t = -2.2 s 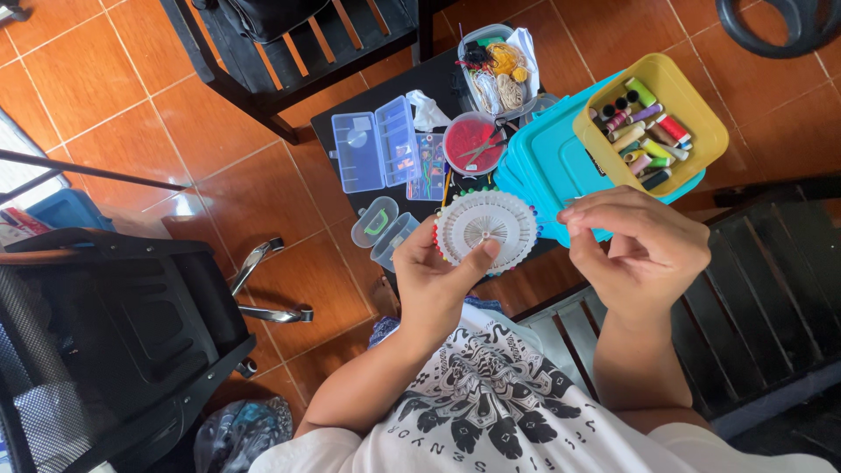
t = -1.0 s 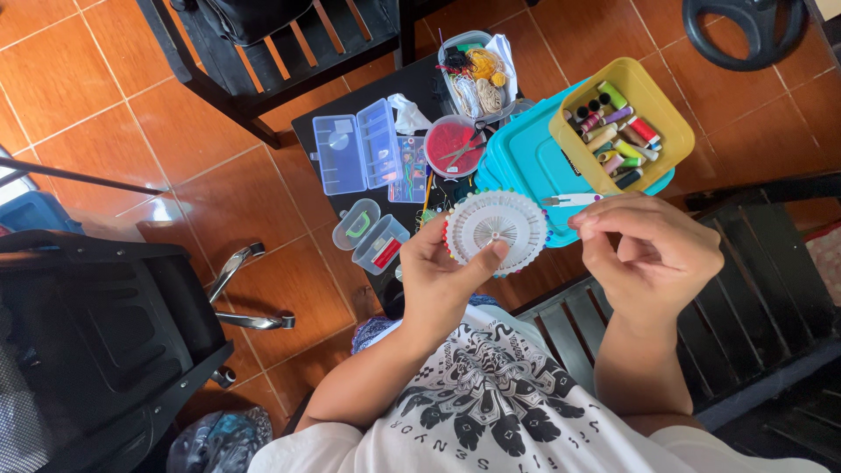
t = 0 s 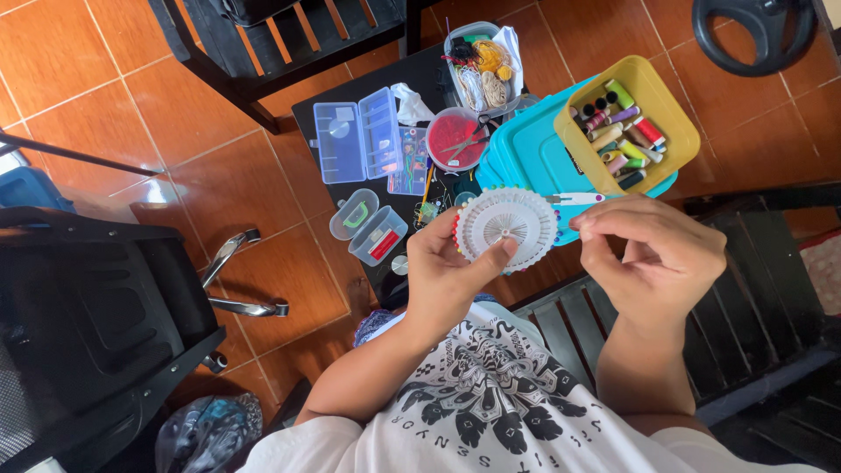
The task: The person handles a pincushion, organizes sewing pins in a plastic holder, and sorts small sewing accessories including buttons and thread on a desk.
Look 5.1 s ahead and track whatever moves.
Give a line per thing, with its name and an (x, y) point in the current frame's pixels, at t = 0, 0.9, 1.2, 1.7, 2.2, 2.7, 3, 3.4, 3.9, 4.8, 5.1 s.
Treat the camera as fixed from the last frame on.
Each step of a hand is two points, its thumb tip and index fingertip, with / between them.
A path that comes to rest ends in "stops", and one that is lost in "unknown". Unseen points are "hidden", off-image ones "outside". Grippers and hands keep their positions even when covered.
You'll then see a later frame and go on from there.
round white pin wheel: (506, 230) (511, 232) (507, 230) (515, 230) (513, 230) (519, 237) (506, 230) (459, 201) (351, 208) (375, 216) (382, 215)
left hand: (509, 247)/(501, 218) (513, 250)/(506, 226) (512, 245)/(480, 194) (517, 247)/(487, 199) (512, 248)/(484, 200) (515, 259)/(499, 207) (503, 248)/(484, 198) (472, 203)/(454, 178) (357, 208)/(352, 201) (378, 217)/(378, 210) (384, 217)/(384, 210)
right hand: (583, 219)/(591, 221) (583, 230)/(591, 224) (576, 233)/(582, 221) (585, 231)/(584, 221) (578, 240)/(577, 226) (583, 246)/(578, 233) (564, 245)/(561, 234) (507, 207)/(508, 198) (474, 204)/(472, 207) (468, 256)/(470, 254) (475, 250)/(489, 253)

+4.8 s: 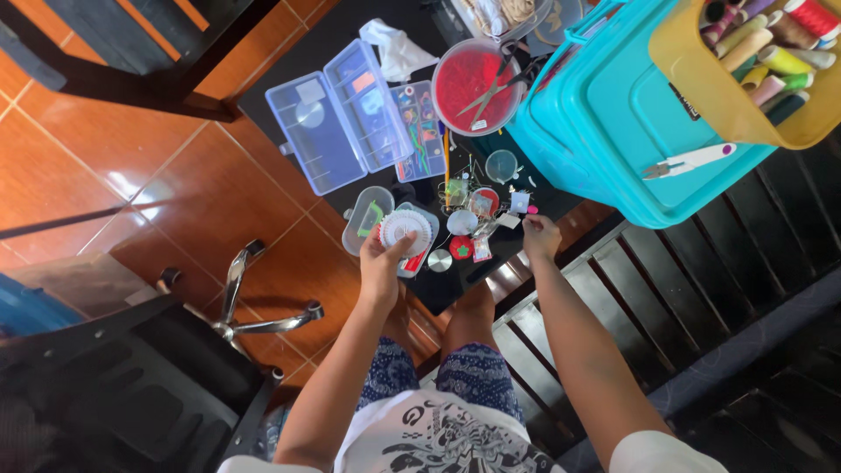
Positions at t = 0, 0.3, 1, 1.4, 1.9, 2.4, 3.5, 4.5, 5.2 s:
round white pin wheel: (405, 233) (412, 225) (427, 227) (414, 230) (379, 230) (438, 230) (560, 296) (570, 283) (607, 334)
small printed paper packet label: (507, 221) (507, 221) (507, 221) (504, 221) (500, 216) (494, 183) (641, 354) (555, 218) (682, 339)
left hand: (411, 235)/(404, 220) (417, 228)/(411, 214) (431, 228)/(422, 218) (417, 232)/(408, 221) (381, 233)/(372, 220) (438, 231)/(430, 226) (562, 339)/(566, 301) (578, 298)/(571, 294) (592, 357)/(611, 357)
right hand: (524, 217)/(526, 213) (530, 205)/(550, 204) (508, 233)/(518, 221) (506, 228)/(510, 228) (510, 218)/(516, 215) (514, 194)/(520, 185) (637, 316)/(668, 350) (562, 208)/(566, 202) (630, 341)/(664, 331)

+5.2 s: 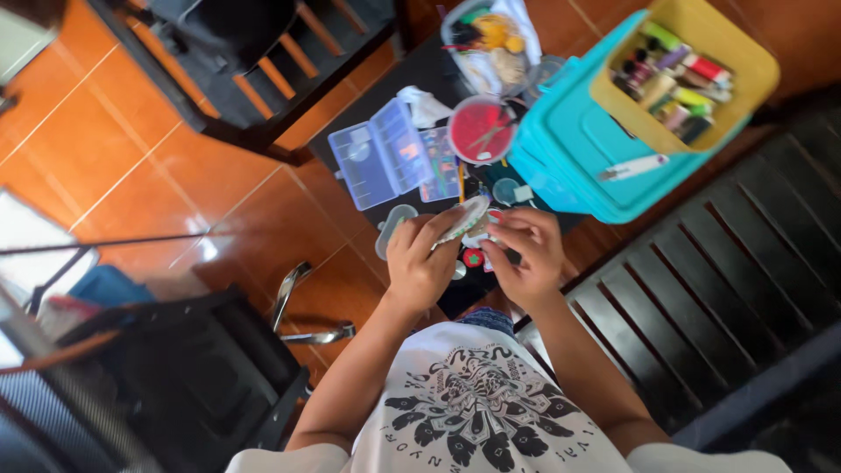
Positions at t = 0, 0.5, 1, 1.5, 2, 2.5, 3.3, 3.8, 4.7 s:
round white pin wheel: (461, 221) (456, 242) (483, 228) (515, 212) (524, 234) (541, 257) (541, 277) (537, 276) (551, 278)
white thread snips: (635, 168) (635, 168) (635, 168) (635, 168) (627, 175) (581, 224) (558, 239) (555, 239) (570, 244)
small printed paper packet label: (494, 217) (472, 257) (549, 212) (576, 171) (555, 184) (556, 187) (550, 207) (540, 208) (555, 213)
left hand: (457, 239)/(461, 231) (461, 259)/(458, 251) (479, 236)/(488, 219) (526, 191)/(529, 185) (545, 190)/(543, 187) (541, 201)/(543, 196) (535, 217)/(536, 218) (527, 220)/(527, 217) (541, 222)/(543, 226)
right hand: (488, 241)/(501, 228) (492, 266)/(493, 261) (560, 203)/(556, 197) (582, 153)/(581, 142) (616, 178)/(606, 162) (597, 225)/(591, 206) (572, 237)/(550, 237) (562, 237)/(545, 239) (573, 233)/(553, 233)

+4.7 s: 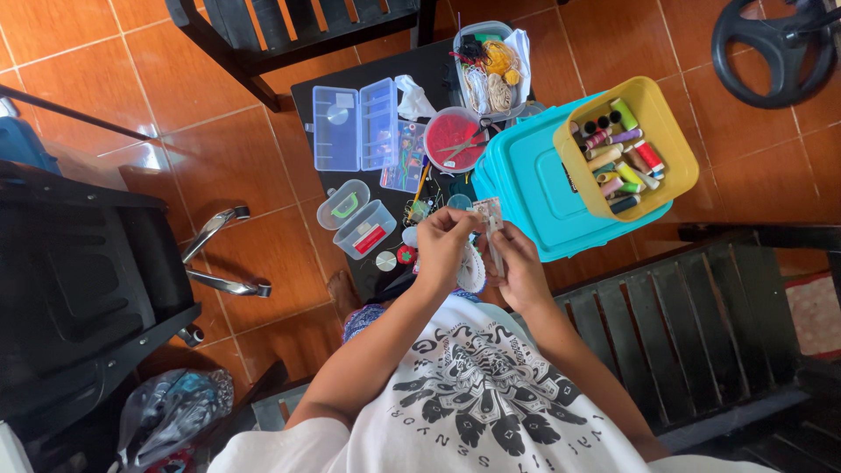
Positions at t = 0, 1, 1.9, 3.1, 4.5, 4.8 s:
round white pin wheel: (468, 267) (433, 252) (402, 267) (390, 286) (425, 248) (454, 263)
white thread snips: (495, 250) (485, 232) (561, 206) (560, 224) stops
small printed paper packet label: (488, 212) hidden hidden (494, 208) (516, 175) (516, 175)
left hand: (473, 215)/(475, 220) (432, 211)/(437, 213) (408, 229)/(411, 229) (400, 245)/(406, 248) (405, 210)/(417, 232) (380, 243)/(384, 243)
right hand: (497, 233)/(482, 229) (486, 225)/(478, 225) (547, 214)/(562, 192) (499, 207)/(500, 204) (437, 246)/(436, 247) (458, 262)/(457, 260)

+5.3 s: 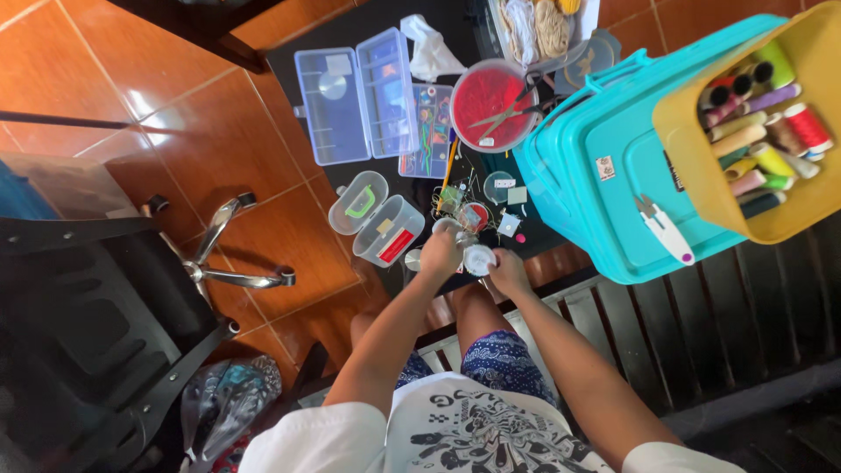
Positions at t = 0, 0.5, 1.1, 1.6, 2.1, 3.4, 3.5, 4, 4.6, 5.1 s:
small clear plastic bag: (470, 215) (470, 210) (474, 216) (497, 223) (552, 250) (416, 232) (411, 227) (390, 235) (433, 242) (541, 244)
left hand: (460, 243)/(461, 229) (457, 253)/(457, 227) (458, 251)/(457, 233) (479, 235)/(468, 196) (476, 221)/(473, 213) (406, 226)/(410, 228) (404, 224)/(406, 224) (387, 235)/(387, 235) (424, 232)/(422, 231) (500, 228)/(489, 209)
right hand: (485, 259)/(489, 250) (471, 219)/(480, 211) (474, 217)/(482, 213) (497, 230)/(503, 225) (554, 237)/(552, 238) (463, 184)/(463, 180) (461, 187)/(462, 180) (457, 182)/(460, 180) (504, 197)/(508, 197) (565, 221)/(568, 218)

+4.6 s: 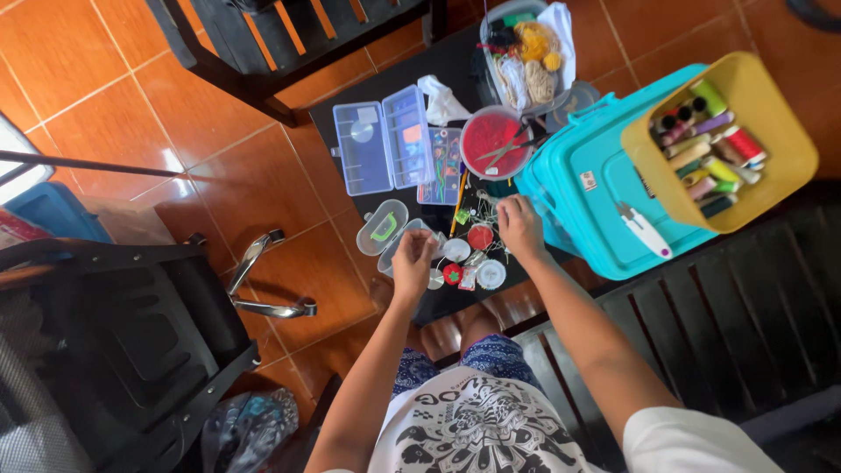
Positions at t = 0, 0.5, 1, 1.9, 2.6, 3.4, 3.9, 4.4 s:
small clear plastic bag: (436, 240) (517, 221) (506, 219) (454, 226) (561, 272) (596, 277) (574, 252) (601, 258)
left hand: (430, 237)/(428, 237) (491, 223)/(482, 210) (494, 220)/(485, 215) (439, 228)/(432, 224) (551, 271)/(541, 260) (588, 278)/(582, 265) (576, 255)/(559, 241) (613, 274)/(578, 252)
right hand: (499, 208)/(502, 208) (545, 215)/(548, 214) (542, 205)/(548, 207) (500, 239)/(504, 214) (587, 240)/(578, 245) (622, 256)/(627, 256) (596, 232)/(578, 233) (627, 232)/(612, 232)

